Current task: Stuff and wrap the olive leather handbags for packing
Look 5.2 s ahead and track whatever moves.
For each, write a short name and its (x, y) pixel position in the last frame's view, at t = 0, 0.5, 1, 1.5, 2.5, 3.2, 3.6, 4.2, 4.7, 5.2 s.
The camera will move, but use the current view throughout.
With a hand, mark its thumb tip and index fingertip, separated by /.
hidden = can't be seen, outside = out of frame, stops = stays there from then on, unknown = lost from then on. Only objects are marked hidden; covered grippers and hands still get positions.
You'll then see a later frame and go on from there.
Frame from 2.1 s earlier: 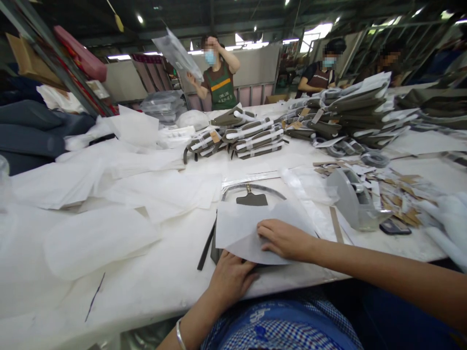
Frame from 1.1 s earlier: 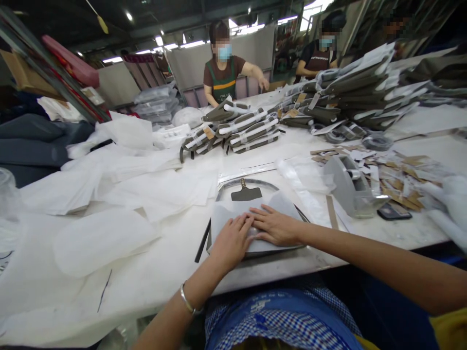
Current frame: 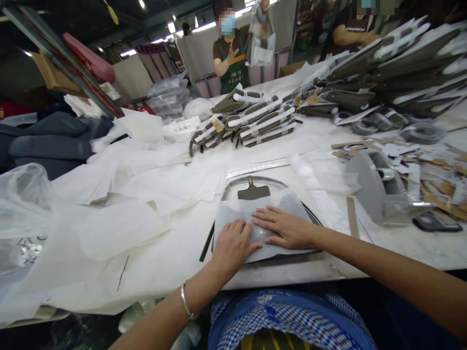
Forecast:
olive leather handbag: (259, 218) (259, 218) (259, 218) (259, 218) (259, 218) (259, 218) (259, 218) (259, 218) (261, 224) (259, 230)
white tissue wrapping sheet: (263, 227) (262, 229) (260, 229) (260, 229) (257, 213) (257, 220) (257, 220) (268, 234) (266, 233) (260, 238)
left hand: (262, 244)/(251, 228) (254, 247)/(257, 230) (254, 246)/(257, 232) (252, 246)/(259, 233) (247, 214)/(243, 204) (248, 214)/(240, 219) (248, 210)/(247, 210) (265, 251)/(263, 222) (265, 253)/(263, 224) (265, 252)/(262, 230)
right hand: (267, 243)/(252, 222) (269, 239)/(260, 233) (271, 239)/(261, 239) (275, 237)/(261, 236) (272, 215)/(269, 201) (267, 211)/(274, 212) (266, 213)/(273, 211) (265, 211)/(273, 210) (250, 185)/(250, 181) (271, 230)/(255, 234)

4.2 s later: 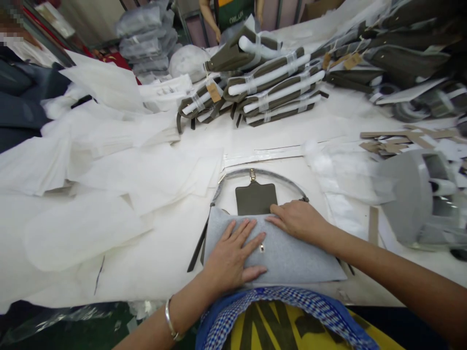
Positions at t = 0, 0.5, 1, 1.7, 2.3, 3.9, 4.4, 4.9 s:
olive leather handbag: (264, 238) (261, 231) (260, 242) (259, 244) (257, 245) hidden (260, 257) (260, 257)
white tissue wrapping sheet: (270, 250) (268, 247) (254, 249) stops
left hand: (264, 271)/(264, 234) (264, 274)/(265, 238) (264, 274)/(262, 244) (256, 282)/(271, 280) (257, 285)/(272, 276) unknown
right hand: (268, 218)/(277, 215) (252, 183)/(252, 177) (275, 251)/(255, 254) (271, 249)/(254, 249) (261, 248)/(259, 248) unknown

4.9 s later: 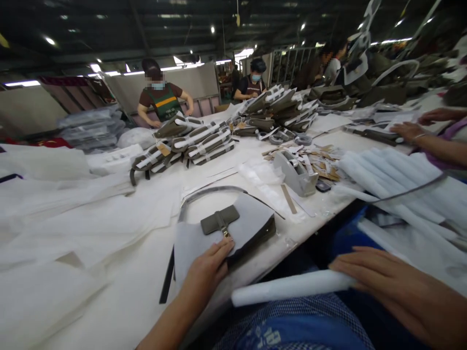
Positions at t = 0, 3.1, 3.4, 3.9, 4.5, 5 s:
flat white foam pad: hidden (270, 211) (223, 234) (223, 237) stops
left hand: (219, 262)/(236, 244) (237, 257)/(245, 238) (240, 254)/(243, 242) (239, 258)/(243, 247) (237, 254)/(239, 221) (232, 251)/(241, 229)
right hand: (345, 283)/(319, 273) (272, 230)/(259, 206) (228, 244)/(216, 235) (230, 246)/(217, 242) (232, 246)/(214, 243) (282, 202)/(275, 198)

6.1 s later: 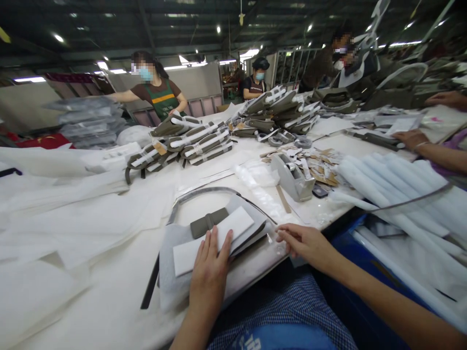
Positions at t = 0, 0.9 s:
flat white foam pad: (213, 241) (198, 245)
clear plastic strip: (276, 238) (242, 217)
left hand: (225, 254)/(230, 233) (212, 257)/(210, 235)
right hand: (279, 232)/(274, 231) (257, 236)/(252, 218)

